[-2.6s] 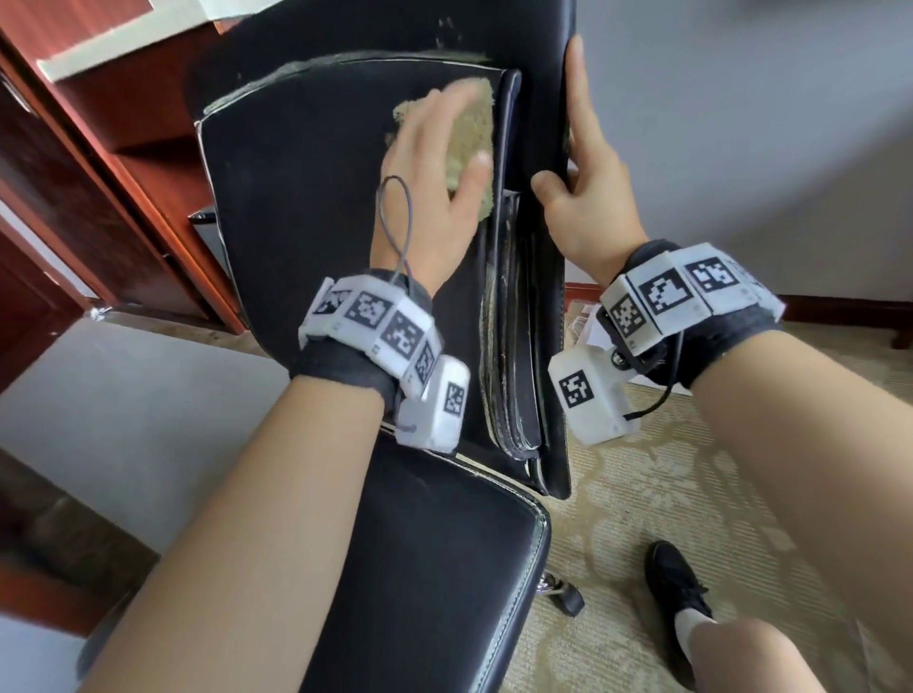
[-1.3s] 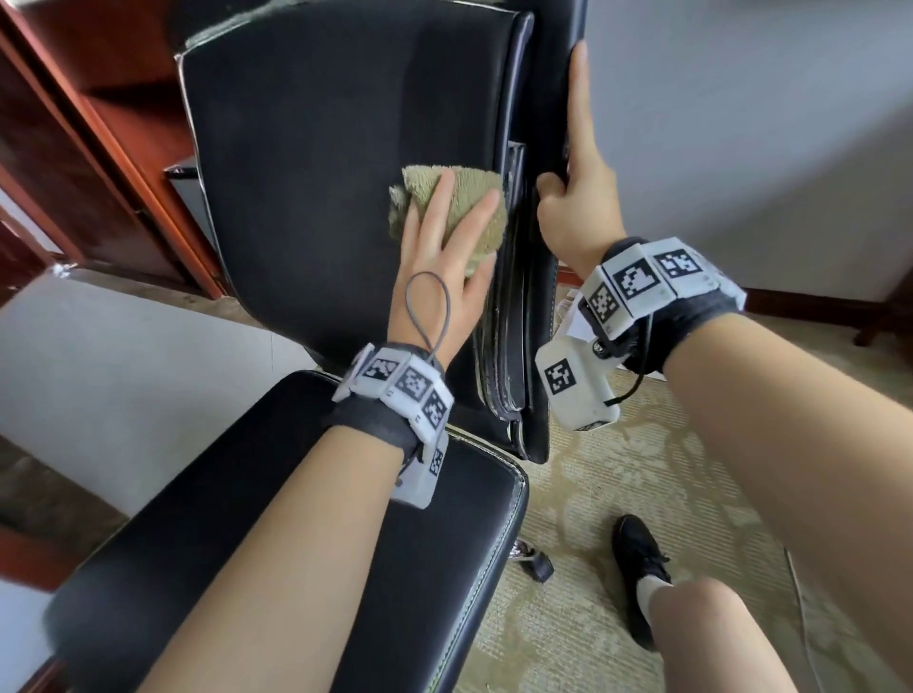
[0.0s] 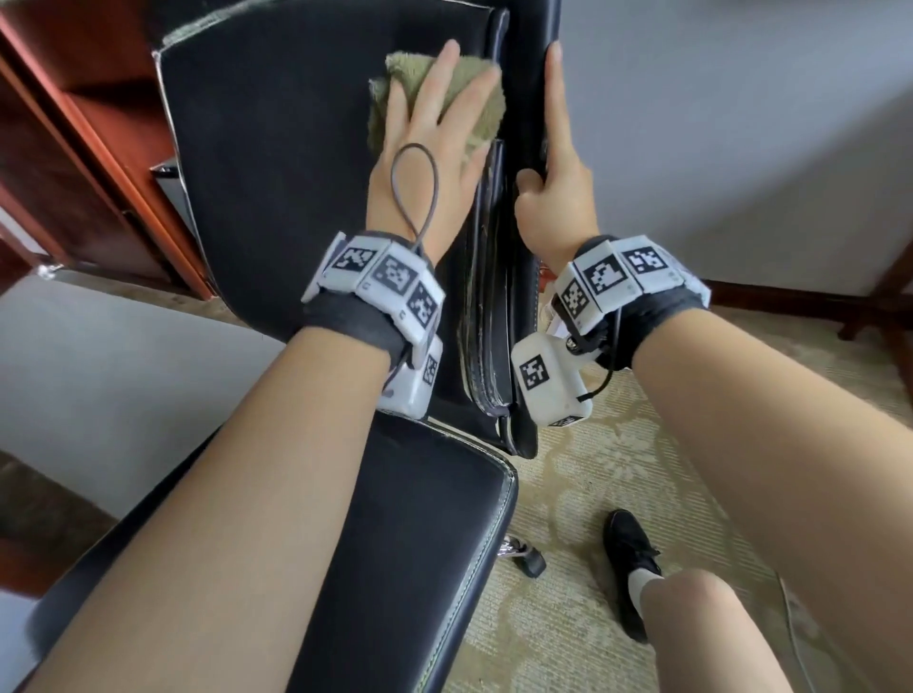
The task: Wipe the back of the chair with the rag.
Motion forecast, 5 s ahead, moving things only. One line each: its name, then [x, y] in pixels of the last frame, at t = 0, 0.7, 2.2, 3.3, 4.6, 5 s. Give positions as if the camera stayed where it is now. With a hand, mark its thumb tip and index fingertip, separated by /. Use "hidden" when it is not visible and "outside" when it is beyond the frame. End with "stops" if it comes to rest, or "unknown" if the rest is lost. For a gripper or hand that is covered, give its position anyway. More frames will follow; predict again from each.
olive green rag: [439, 103] [433, 250] [442, 26] [425, 233] [433, 245] [434, 332]
left hand: [469, 144]/[490, 65] [445, 294]/[478, 241] [491, 70]/outside [449, 282]/[469, 233] [463, 290]/[475, 239] [456, 371]/[469, 325]
right hand: [534, 189]/[552, 50] [534, 192]/[548, 54] [530, 189]/[552, 46] [524, 190]/[546, 69] [529, 234]/[548, 158] [531, 236]/[549, 160]

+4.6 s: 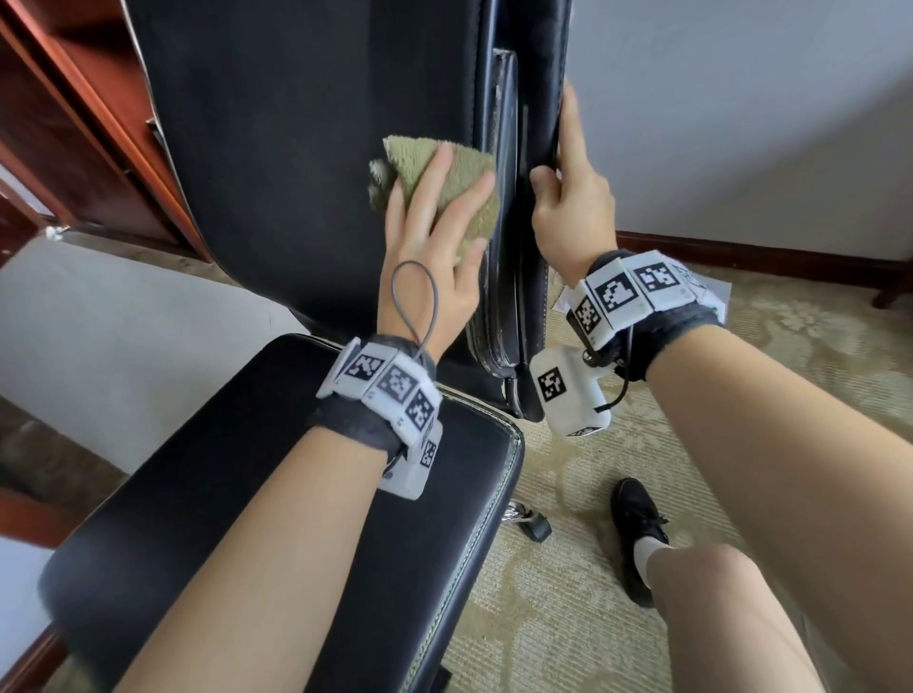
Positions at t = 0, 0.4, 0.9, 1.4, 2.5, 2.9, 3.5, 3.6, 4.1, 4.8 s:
olive green rag: [437, 186] [438, 289] [430, 242] [431, 190] [441, 318] [426, 248] [440, 325] [444, 341] [441, 263] [436, 266]
left hand: [470, 239]/[485, 179] [462, 332]/[477, 281] [465, 275]/[466, 224] [457, 227]/[461, 168] [469, 359]/[480, 306] [463, 276]/[440, 232] [482, 344]/[458, 306] [483, 363]/[463, 326] [478, 291]/[461, 248] [457, 288]/[444, 246]
right hand: [547, 175]/[572, 80] [549, 177]/[574, 84] [553, 176]/[577, 92] [548, 174]/[576, 88] [550, 178]/[567, 99] [547, 178]/[566, 103] [542, 245]/[570, 177] [542, 244]/[566, 182] stops

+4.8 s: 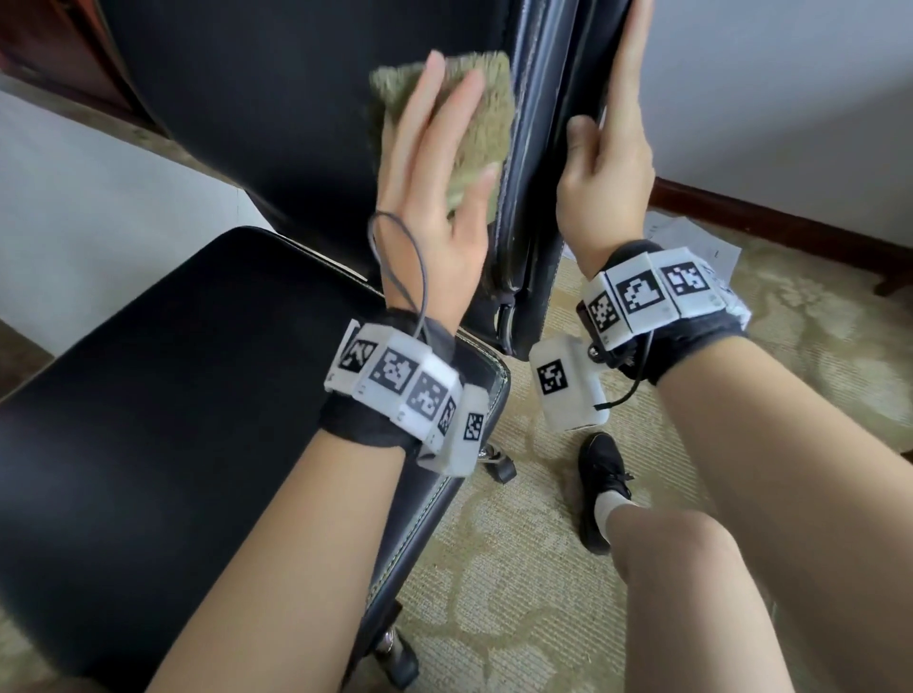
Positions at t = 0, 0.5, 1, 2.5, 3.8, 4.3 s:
olive green rag: [447, 126] [454, 263] [456, 265] [476, 299] [474, 300] [455, 287]
left hand: [472, 165]/[463, 95] [489, 301]/[462, 246] [474, 292]/[446, 246] [497, 302]/[452, 283] [517, 311]/[475, 300] [489, 290]/[452, 274]
right hand: [586, 134]/[640, 30] [591, 131]/[646, 25] [597, 133]/[653, 30] [587, 119]/[629, 37] [543, 206]/[570, 156] [558, 223]/[578, 128]

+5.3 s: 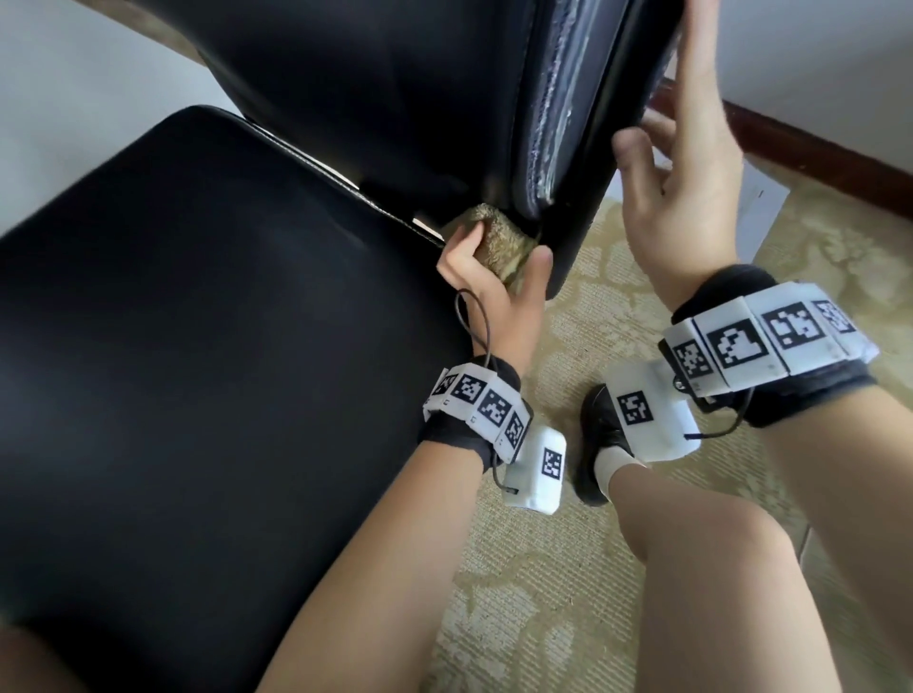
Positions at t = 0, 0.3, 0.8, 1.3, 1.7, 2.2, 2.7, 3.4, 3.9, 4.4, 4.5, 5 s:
olive green rag: [494, 243] [502, 243] [499, 243] [499, 245] [496, 260] [487, 311] [563, 296] [558, 271] [554, 279] [560, 246] [561, 244] [566, 298]
left hand: [542, 244]/[486, 226] [508, 235]/[460, 230] [512, 242]/[453, 218] [525, 235]/[461, 224] [510, 248]/[460, 231] [513, 268]/[464, 268] [451, 273]/[390, 234] [446, 321]/[369, 253] [446, 323]/[368, 253] [441, 326]/[369, 253] stops
right hand: [640, 140]/[693, 19] [602, 200]/[674, 93] [586, 201]/[640, 92] [587, 205]/[634, 97] [596, 219]/[627, 116] [478, 311]/[491, 292] [566, 263]/[573, 246] [534, 234]/[600, 223] [533, 263]/[580, 230] [541, 231]/[626, 191] [539, 232]/[620, 191] [549, 278]/[617, 241]

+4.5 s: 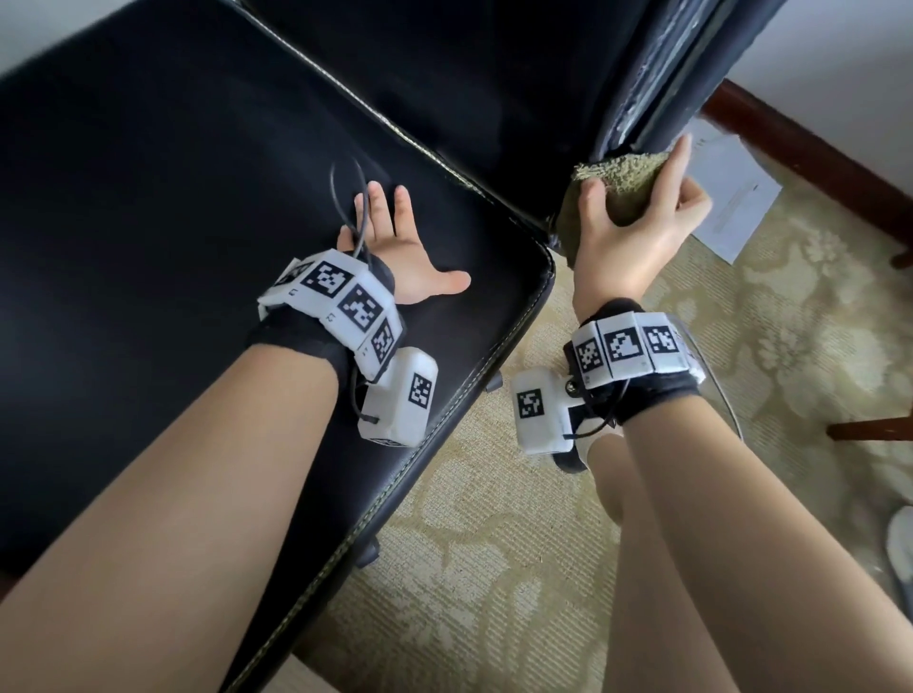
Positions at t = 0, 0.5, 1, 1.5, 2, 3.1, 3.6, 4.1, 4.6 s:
olive green rag: [611, 200] [598, 261] [597, 207] [610, 224] [593, 204] [592, 200] [611, 223] [582, 215] [604, 241]
right hand: [591, 184]/[682, 149] [586, 238]/[659, 206] [586, 175]/[661, 160] [605, 189]/[683, 173] [584, 173]/[646, 154] [575, 183]/[624, 182] [590, 199]/[646, 204] [558, 202]/[618, 201] [586, 213]/[642, 221]

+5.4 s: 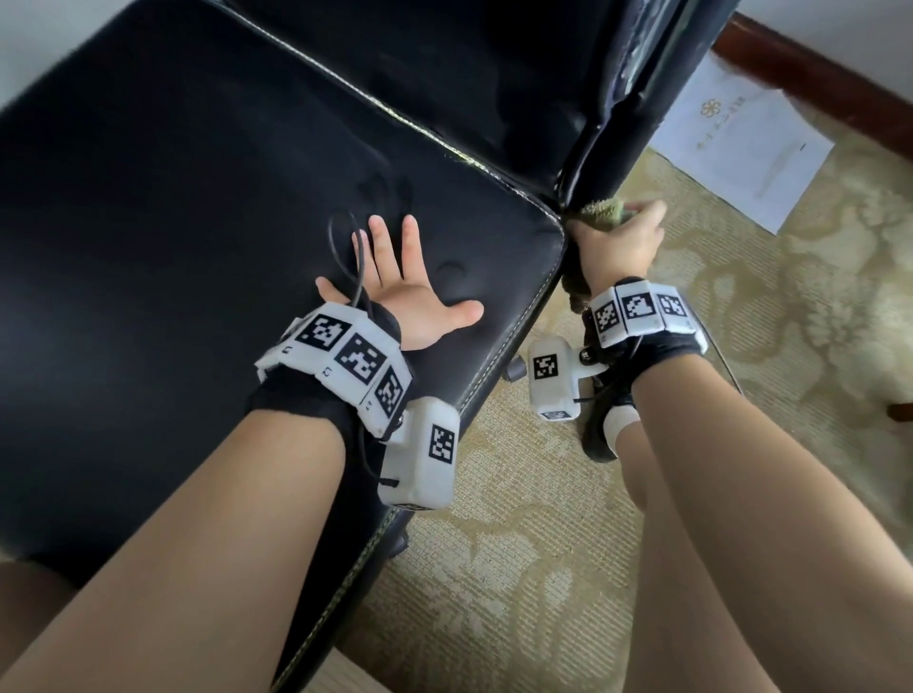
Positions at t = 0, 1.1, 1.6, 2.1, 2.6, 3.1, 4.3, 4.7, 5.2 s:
olive green rag: [595, 229] [623, 276] [621, 259] [611, 228] [627, 213] [609, 239] [598, 184] [595, 197] [595, 181]
left hand: [483, 308]/[408, 222] [464, 368]/[410, 263] [472, 347]/[408, 250] [473, 339]/[411, 247] [476, 327]/[409, 237] [477, 319]/[409, 233] stops
right hand: [575, 213]/[622, 208] [605, 242]/[666, 264] [601, 235]/[657, 245] [588, 208]/[648, 213] [597, 191]/[668, 190] [578, 226]/[635, 222] [564, 167]/[644, 160] [558, 200]/[633, 173] [567, 161]/[643, 167]

